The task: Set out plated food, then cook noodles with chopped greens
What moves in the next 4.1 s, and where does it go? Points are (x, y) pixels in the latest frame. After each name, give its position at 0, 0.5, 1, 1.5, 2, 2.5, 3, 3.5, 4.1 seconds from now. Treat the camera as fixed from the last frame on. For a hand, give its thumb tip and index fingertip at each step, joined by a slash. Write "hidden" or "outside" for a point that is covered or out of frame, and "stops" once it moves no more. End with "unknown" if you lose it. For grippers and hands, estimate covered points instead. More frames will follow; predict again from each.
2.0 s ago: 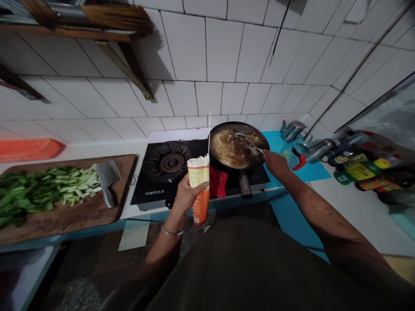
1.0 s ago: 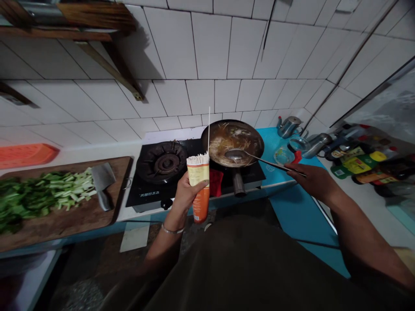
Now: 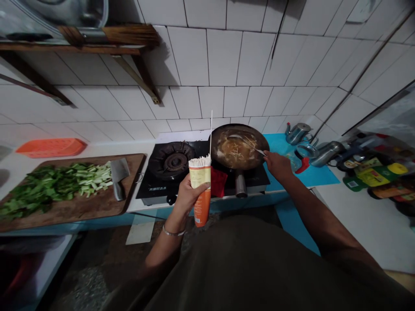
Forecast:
orange and yellow noodle packet: (201, 192) (201, 192) (207, 187) (213, 180) (227, 155) (241, 146) (238, 141) (229, 153) (223, 149)
long metal spatula: (252, 146) (255, 146) (269, 150) (268, 169) (258, 167) stops
single dry noodle strand: (211, 133) (211, 133) (220, 132) (227, 126) (233, 82) (240, 75) (250, 76) (268, 76) hidden
left hand: (210, 184)/(204, 174) (210, 185)/(204, 175) (216, 181)/(210, 172) (222, 175)/(216, 167) (236, 142)/(229, 136) (250, 127)/(244, 128) (250, 135)/(244, 133) (240, 150)/(236, 144) (225, 133)/(227, 142)
right hand: (265, 157)/(264, 152) (266, 161)/(266, 155) (291, 168)/(290, 161) (288, 182)/(285, 175) (259, 186)/(262, 170) (243, 182)/(248, 173) (248, 166)/(251, 154) (285, 44)/(273, 68) (234, 182)/(233, 151)

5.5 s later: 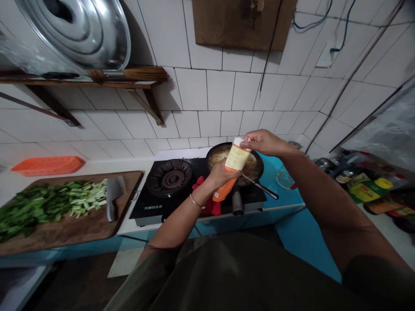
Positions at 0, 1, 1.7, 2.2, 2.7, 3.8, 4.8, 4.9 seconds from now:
orange and yellow noodle packet: (232, 169) (229, 166) (227, 171) (212, 170) (212, 170) (216, 170) (220, 171) (220, 171)
bundle of dry noodles: hidden (244, 131) (255, 130) (274, 131) (248, 140) (238, 173) stops
left hand: (242, 172)/(237, 163) (239, 163)/(237, 159) (237, 172)/(235, 165) (222, 169)/(219, 164) (223, 168)/(219, 164) (226, 167)/(223, 160) (231, 169)/(228, 162) (231, 170)/(228, 163)
right hand: (239, 145)/(245, 148) (255, 121)/(249, 134) (256, 108)/(258, 118) (296, 106)/(292, 113) (255, 124)/(254, 129) (232, 132)/(234, 139) (231, 136)/(233, 139) (231, 138)/(233, 139)

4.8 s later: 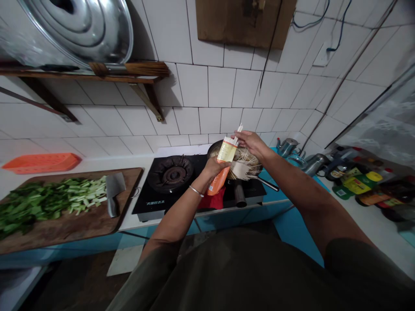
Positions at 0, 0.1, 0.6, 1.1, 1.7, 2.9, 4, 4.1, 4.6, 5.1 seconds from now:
orange and yellow noodle packet: (223, 165) (223, 165) (212, 171) (207, 172) (200, 183) (199, 189) (204, 207) (204, 208) (205, 201) (206, 197)
long metal spatula: (263, 181) (263, 181) (263, 181) (263, 181) (255, 163) (260, 167) (268, 171) (272, 174) (290, 165) (268, 165)
bundle of dry noodles: (238, 133) (238, 132) (259, 119) (246, 137) (232, 157) hidden hidden hidden hidden hidden
left hand: (233, 163)/(230, 157) (234, 163)/(230, 157) (222, 167)/(218, 163) (216, 167)/(213, 163) (208, 177)/(204, 172) (209, 184)/(203, 179) (214, 198)/(206, 190) (213, 200)/(205, 191) (216, 194)/(207, 187) (215, 191)/(209, 185)
right hand: (234, 131)/(235, 134) (233, 133)/(235, 134) (270, 105)/(270, 106) unknown

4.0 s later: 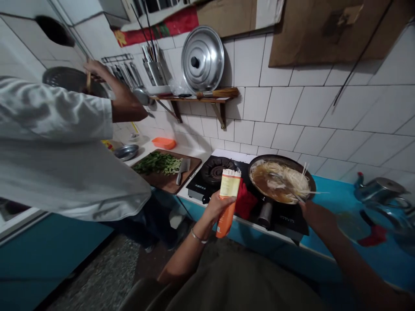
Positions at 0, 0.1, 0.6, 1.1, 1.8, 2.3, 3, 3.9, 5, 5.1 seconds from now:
orange and yellow noodle packet: (228, 202) (227, 203) (231, 199) (233, 196) (234, 192) (234, 193) (239, 220) (215, 234) (229, 250) (228, 248)
long metal spatula: (291, 192) (294, 196) (302, 192) (299, 193) (287, 191) (302, 183) (305, 197) (299, 209) (311, 176) (308, 178)
left hand: (237, 199)/(235, 190) (236, 200)/(233, 191) (240, 197)/(237, 189) (241, 194)/(239, 188) (241, 191)/(240, 185) (241, 192)/(240, 187) (250, 217)/(243, 210) (225, 232)/(222, 223) (240, 243)/(229, 234) (239, 243)/(228, 233)
right hand: (300, 201)/(303, 209) (298, 204)/(302, 208) (315, 209)/(322, 211) (307, 208)/(312, 209) (306, 213)/(314, 215) (311, 196)/(315, 195) (314, 210)/(314, 207) (325, 218)/(326, 213) (319, 185)/(319, 182) (317, 187)/(317, 185)

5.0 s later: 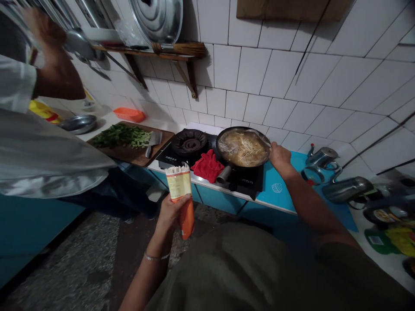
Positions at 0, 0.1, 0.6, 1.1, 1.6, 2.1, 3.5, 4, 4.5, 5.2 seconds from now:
orange and yellow noodle packet: (182, 201) (182, 201) (180, 197) (182, 194) (189, 194) (189, 199) (70, 136) (103, 144) (131, 151) (178, 173)
long metal spatula: (263, 141) (261, 143) (254, 157) (255, 157) (275, 167) (261, 157) (255, 161) (252, 165) (248, 168) (248, 168)
left hand: (191, 195)/(186, 191) (191, 195)/(186, 190) (188, 192)/(187, 187) (189, 190)/(189, 186) (196, 190)/(195, 185) (197, 194)/(194, 189) (77, 129)/(76, 132) unknown
right hand: (271, 149)/(272, 148) (269, 152)/(270, 150) (258, 165)/(260, 163) (267, 170)/(269, 167) (290, 176)/(292, 172) (271, 164)/(271, 161) (263, 174)/(257, 166) unknown

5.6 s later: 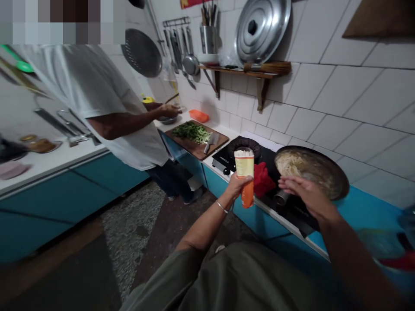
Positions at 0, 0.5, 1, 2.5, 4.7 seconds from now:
orange and yellow noodle packet: (246, 178) (236, 178) (238, 182) (298, 181) (295, 164)
bundle of dry noodles: hidden hidden hidden (338, 157) (320, 144)
left hand: (253, 177)/(251, 171) (240, 174)/(240, 169) (243, 180)/(242, 171) (311, 188)/(307, 179) (303, 168)/(300, 165)
right hand: (288, 180)/(283, 179) (240, 193)/(240, 183) (236, 200)/(237, 193) (373, 128)/(357, 144) (318, 141)/(317, 145)

